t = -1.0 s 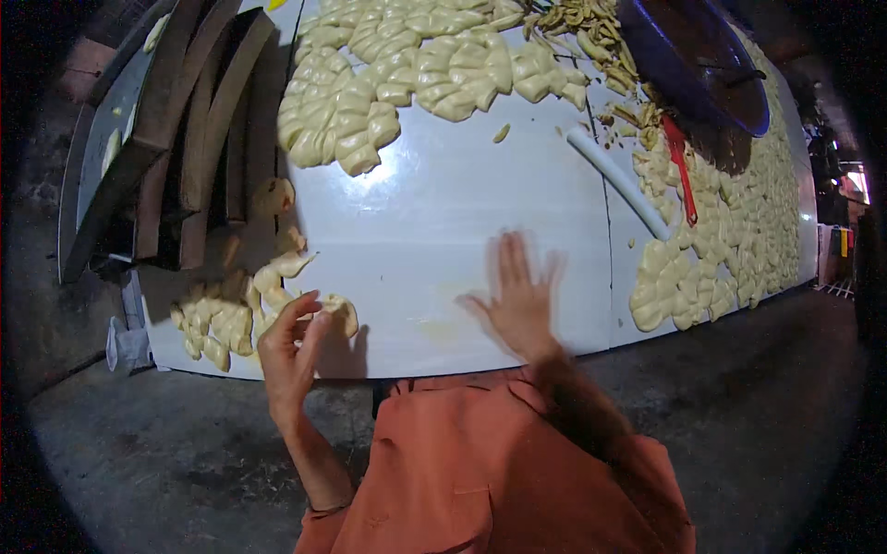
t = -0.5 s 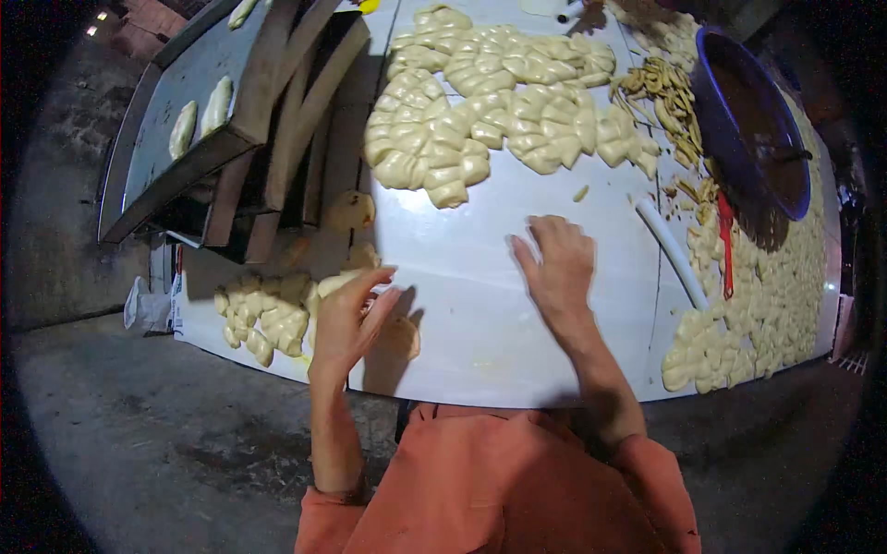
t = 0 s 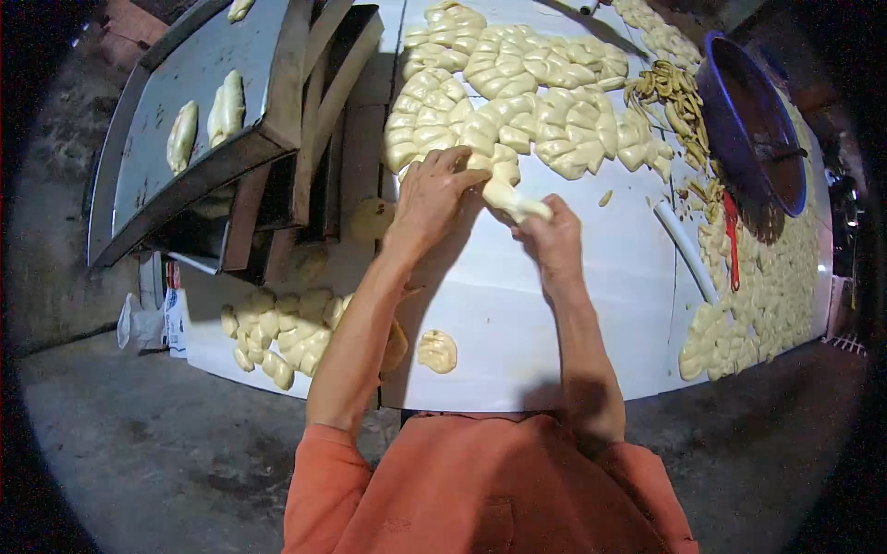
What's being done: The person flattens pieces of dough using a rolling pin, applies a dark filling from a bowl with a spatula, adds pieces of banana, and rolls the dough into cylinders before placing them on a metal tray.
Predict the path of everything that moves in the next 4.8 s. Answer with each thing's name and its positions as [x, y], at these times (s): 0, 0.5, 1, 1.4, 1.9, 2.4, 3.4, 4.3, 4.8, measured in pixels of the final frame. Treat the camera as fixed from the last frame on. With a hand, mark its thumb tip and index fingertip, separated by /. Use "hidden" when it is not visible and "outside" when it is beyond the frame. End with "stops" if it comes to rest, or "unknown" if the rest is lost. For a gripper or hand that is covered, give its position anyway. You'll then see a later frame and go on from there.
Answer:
white rolling pin: [687, 249] [687, 249] [687, 249] [687, 249] [687, 249] [680, 238] [552, 253] [566, 355] [555, 276]
pale dough piece: [516, 205] [519, 205] [571, 313] [558, 323] [549, 320] [551, 316] [559, 299] [554, 313] [558, 317]
left hand: [463, 192]/[483, 174] [487, 206]/[506, 183] [477, 202]/[501, 178] [500, 308]/[516, 268] [552, 365]/[540, 312] [561, 377]/[552, 329] [518, 212]/[498, 170] [549, 366]/[532, 326] [523, 239]/[497, 200]
right hand: [519, 217]/[524, 204] [511, 200]/[514, 199] [558, 311]/[566, 298] [545, 325]/[550, 309] [538, 370]/[550, 307] [680, 263]/[692, 243] [561, 215]/[571, 169] [580, 359]/[578, 331] [571, 245]/[580, 208]

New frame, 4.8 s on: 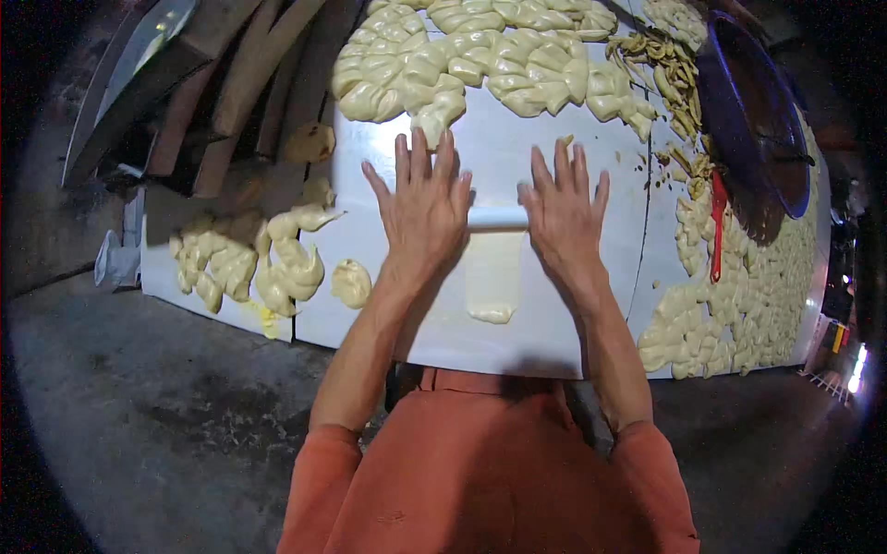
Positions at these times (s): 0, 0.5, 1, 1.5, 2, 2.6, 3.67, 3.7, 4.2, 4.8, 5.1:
white rolling pin: [496, 220] [586, 174] [606, 190] stops
round flat dough scrap: [309, 143] [309, 143] [309, 143] [309, 143] [309, 143] [327, 144] hidden hidden [324, 131] stops
small pale dough lump: hidden hidden hidden hidden hidden hidden hidden hidden [680, 215] [683, 245] [702, 248]
left hand: [466, 177]/[441, 133] [462, 186]/[451, 134] [500, 257]/[474, 196] [495, 343]/[463, 279] [491, 330]/[466, 268] [325, 186]/[314, 146] [320, 168]/[314, 149] [321, 176]/[314, 154] [425, 185]/[418, 137] [666, 248]/[671, 223] [679, 252]/[688, 232]
right hand: [522, 191]/[538, 153] [574, 209]/[594, 177] [494, 267]/[513, 200] [493, 354]/[507, 286] [506, 281]/[520, 229] [344, 141]/[346, 124] [425, 152]/[428, 133] [459, 150]/[460, 134] [680, 226]/[693, 213] [690, 248]/[700, 226] [709, 257]/[709, 248]

